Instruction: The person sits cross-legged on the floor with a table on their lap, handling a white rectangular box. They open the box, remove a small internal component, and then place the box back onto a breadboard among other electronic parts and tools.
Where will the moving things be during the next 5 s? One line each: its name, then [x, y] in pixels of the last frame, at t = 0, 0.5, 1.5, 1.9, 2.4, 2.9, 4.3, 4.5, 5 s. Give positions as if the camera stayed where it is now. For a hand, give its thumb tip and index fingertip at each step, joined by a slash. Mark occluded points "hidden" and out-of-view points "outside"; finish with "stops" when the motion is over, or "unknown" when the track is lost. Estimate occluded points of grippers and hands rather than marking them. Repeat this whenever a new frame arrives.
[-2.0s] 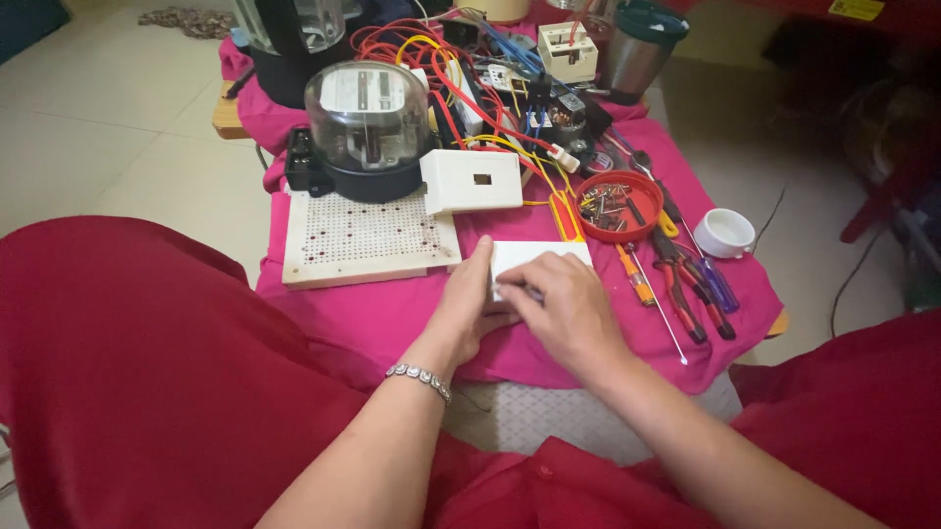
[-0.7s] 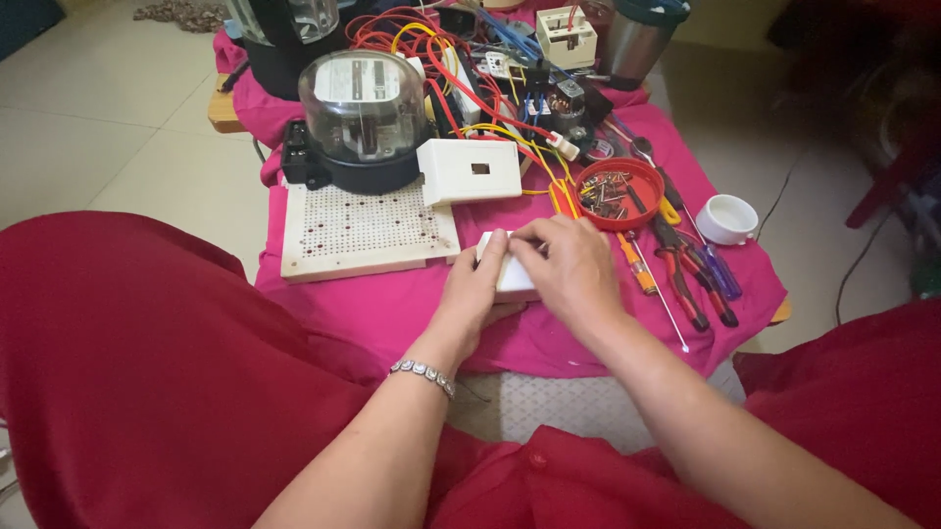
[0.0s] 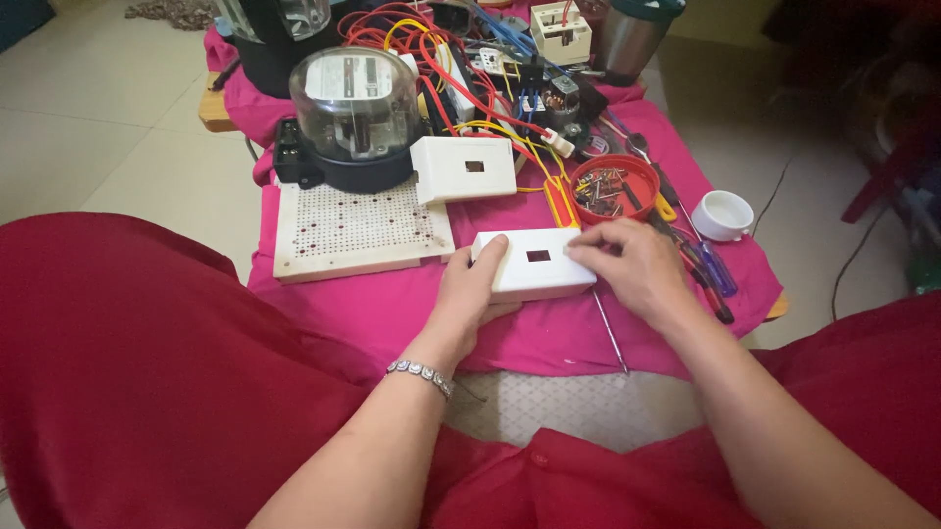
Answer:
white rectangular switch box: [535, 264] [536, 266] [536, 265] [535, 264] [567, 260] [556, 259] [515, 242] [533, 239] [510, 246]
left hand: [506, 235]/[484, 252] [505, 236]/[485, 253] [506, 235]/[485, 254] [505, 233]/[485, 252] [555, 273]/[528, 231] [569, 278]/[538, 216] [541, 267]/[515, 224] [546, 269]/[516, 222] [538, 270]/[513, 237]
right hand: [574, 256]/[575, 244] [573, 249]/[573, 239] [566, 236]/[569, 229] [573, 267]/[575, 256] [621, 212]/[619, 200] [600, 190]/[596, 174] [513, 230]/[516, 225] [567, 208]/[568, 203] [499, 214]/[500, 210]

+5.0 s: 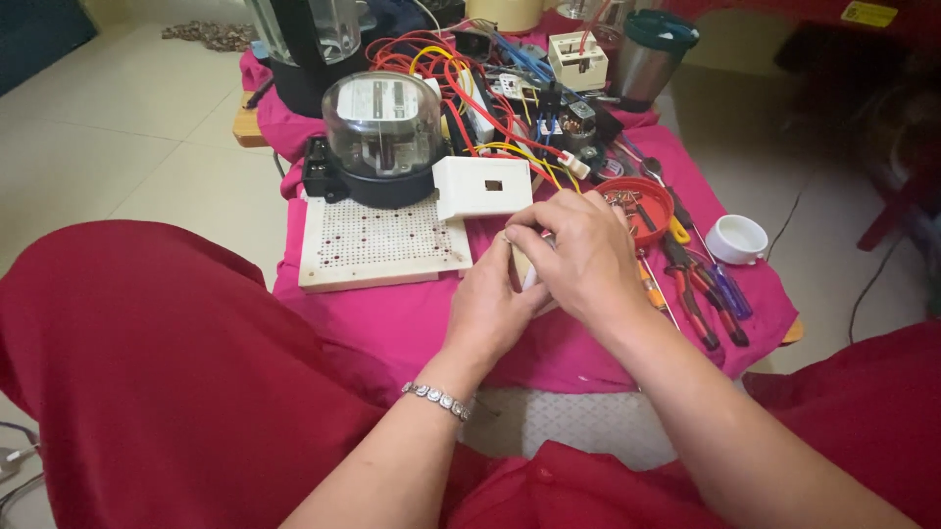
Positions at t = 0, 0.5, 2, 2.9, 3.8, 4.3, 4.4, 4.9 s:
white rectangular switch box: [523, 264] [525, 263] [533, 259] [535, 257] [533, 255] [535, 256] stops
right hand: [514, 233]/[514, 229] [520, 235]/[523, 236] [553, 244]/[556, 245] [552, 251]/[551, 245] [536, 264]/[535, 254] [544, 259]/[547, 251] [539, 262]/[540, 252] [559, 252]/[560, 246]

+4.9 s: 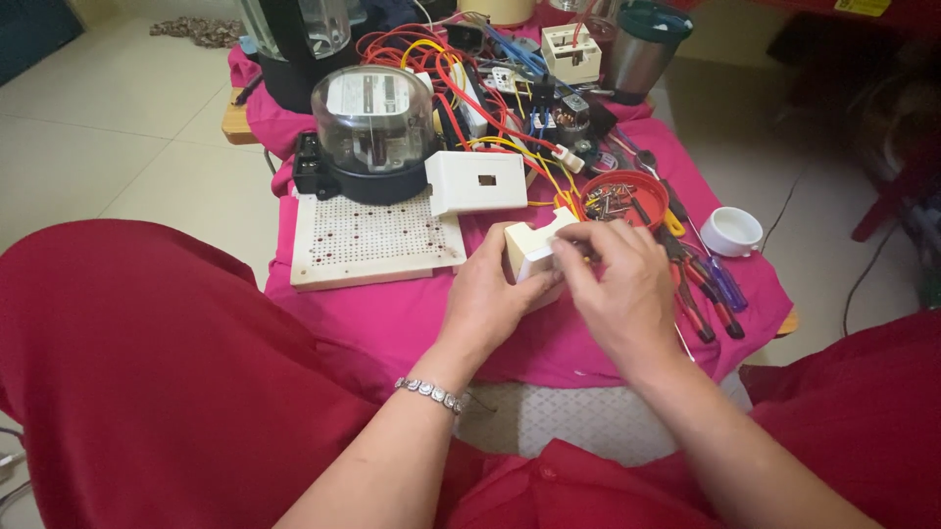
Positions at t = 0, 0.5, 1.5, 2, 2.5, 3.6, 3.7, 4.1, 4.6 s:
white rectangular switch box: [538, 250] [543, 250] [554, 247] [549, 265] [542, 259] [522, 269] [506, 273] [536, 267] [505, 272]
small scrap of cleaning pad: hidden [585, 231] [609, 240] [594, 261] hidden hidden hidden hidden hidden
left hand: [555, 282]/[526, 235] [559, 290]/[525, 231] [556, 280]/[533, 231] [546, 293]/[522, 235] [530, 291]/[523, 245] [529, 302]/[498, 265] stops
right hand: [556, 246]/[557, 240] [590, 235]/[593, 231] [621, 232]/[618, 230] [594, 254]/[596, 249] [535, 277]/[534, 271] [538, 250]/[541, 248] [499, 270]/[502, 263] [573, 235]/[577, 233] [509, 262]/[511, 258]

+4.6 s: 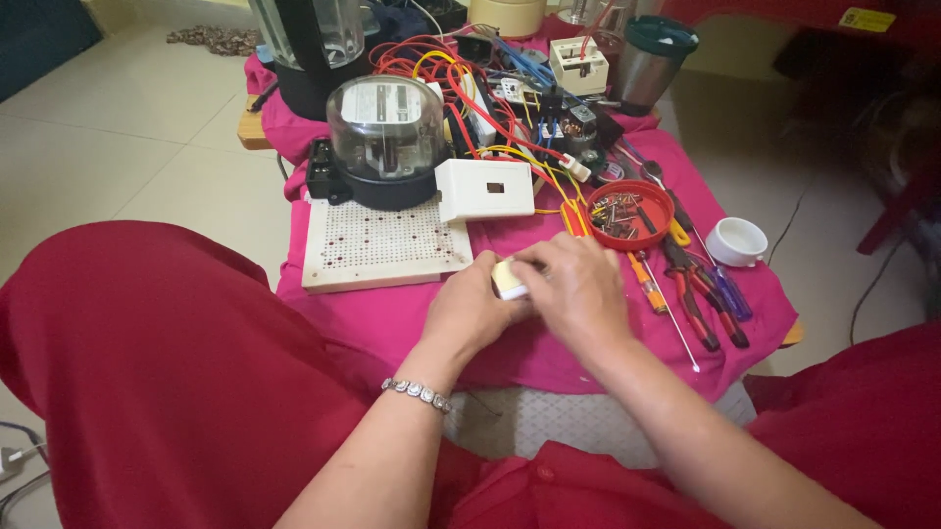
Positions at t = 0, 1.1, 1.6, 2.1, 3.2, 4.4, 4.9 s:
white rectangular switch box: [512, 278] [537, 277] [510, 278] [508, 278] [527, 276] [509, 278] [530, 277]
right hand: [516, 268]/[518, 264] [569, 246]/[574, 244] [514, 265]/[515, 260] [512, 267]/[513, 260] [548, 257]/[552, 255] [516, 267]/[518, 260] [559, 250]/[562, 249]

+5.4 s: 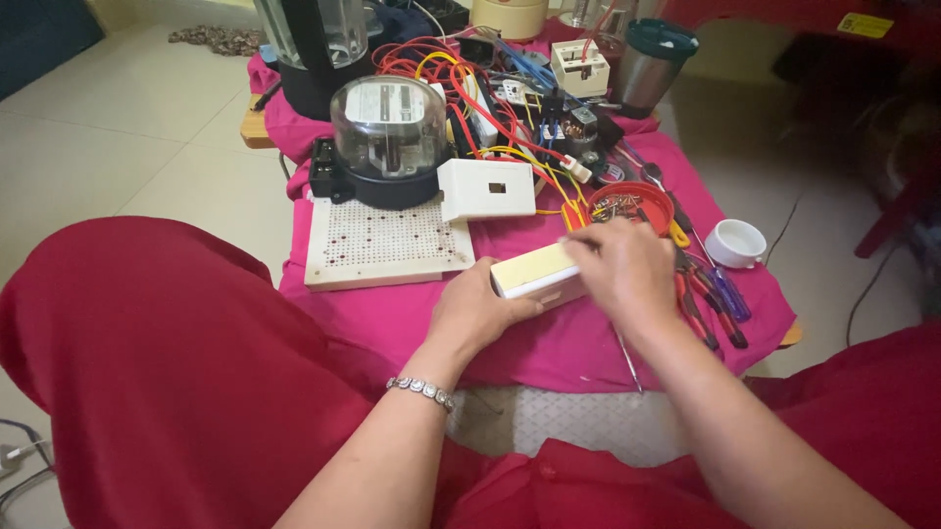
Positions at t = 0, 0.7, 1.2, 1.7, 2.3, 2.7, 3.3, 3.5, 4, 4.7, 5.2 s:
white rectangular switch box: [537, 276] [537, 271] [550, 273] [548, 294] [525, 293] [544, 287] [541, 285] [531, 285] [544, 287] stops
small scrap of cleaning pad: hidden [550, 267] [621, 248] [591, 242] hidden hidden hidden hidden hidden hidden hidden
left hand: [536, 311]/[504, 276] [533, 312]/[505, 275] [546, 309]/[512, 261] [533, 274]/[501, 280] [559, 337]/[510, 268] [553, 330]/[509, 271] stops
right hand: [569, 245]/[572, 243] [560, 271]/[560, 268] [628, 256]/[630, 250] [597, 251]/[600, 237] [530, 268]/[527, 260] [579, 260]/[579, 257] [577, 267]/[574, 262] [555, 283]/[552, 273] [597, 285]/[594, 282] [564, 304]/[559, 297] [570, 251]/[567, 246]

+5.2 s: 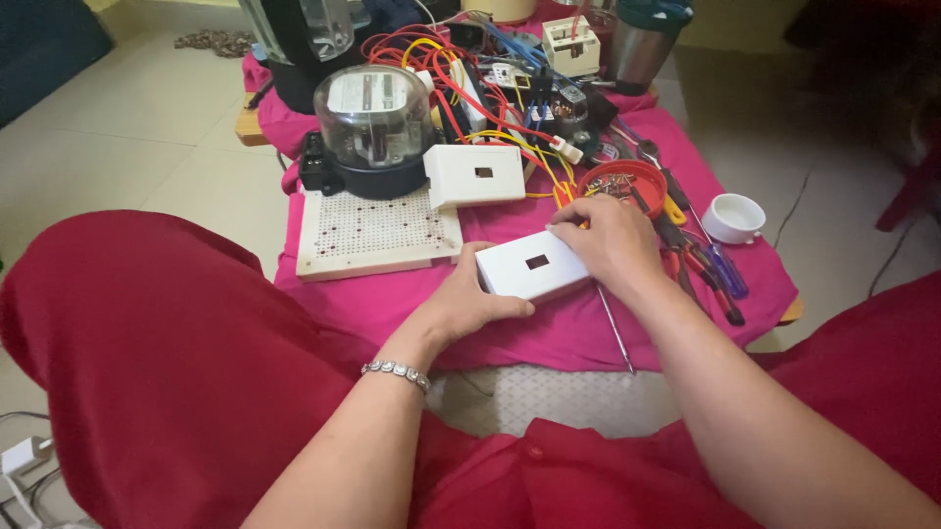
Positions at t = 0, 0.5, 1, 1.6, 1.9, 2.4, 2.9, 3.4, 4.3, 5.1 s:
white rectangular switch box: [532, 267] [531, 266] [528, 267] [515, 261] [517, 259] [505, 262] [530, 268] [519, 271] [533, 253] [526, 256]
left hand: [538, 312]/[498, 252] [537, 307]/[497, 253] [533, 305]/[493, 253] [527, 315]/[494, 249] [526, 311]/[496, 250] [524, 310]/[494, 250] [527, 313]/[492, 253] [527, 309]/[493, 252] [538, 293]/[496, 246] [533, 285]/[495, 245]
right hand: [559, 230]/[556, 225] [576, 262]/[575, 255] [581, 276]/[580, 269] [514, 287]/[506, 280] [502, 292]/[499, 286] [500, 280]/[494, 273] [564, 231]/[562, 230] [539, 239]/[538, 236] [583, 227]/[580, 216] [566, 231]/[565, 223]

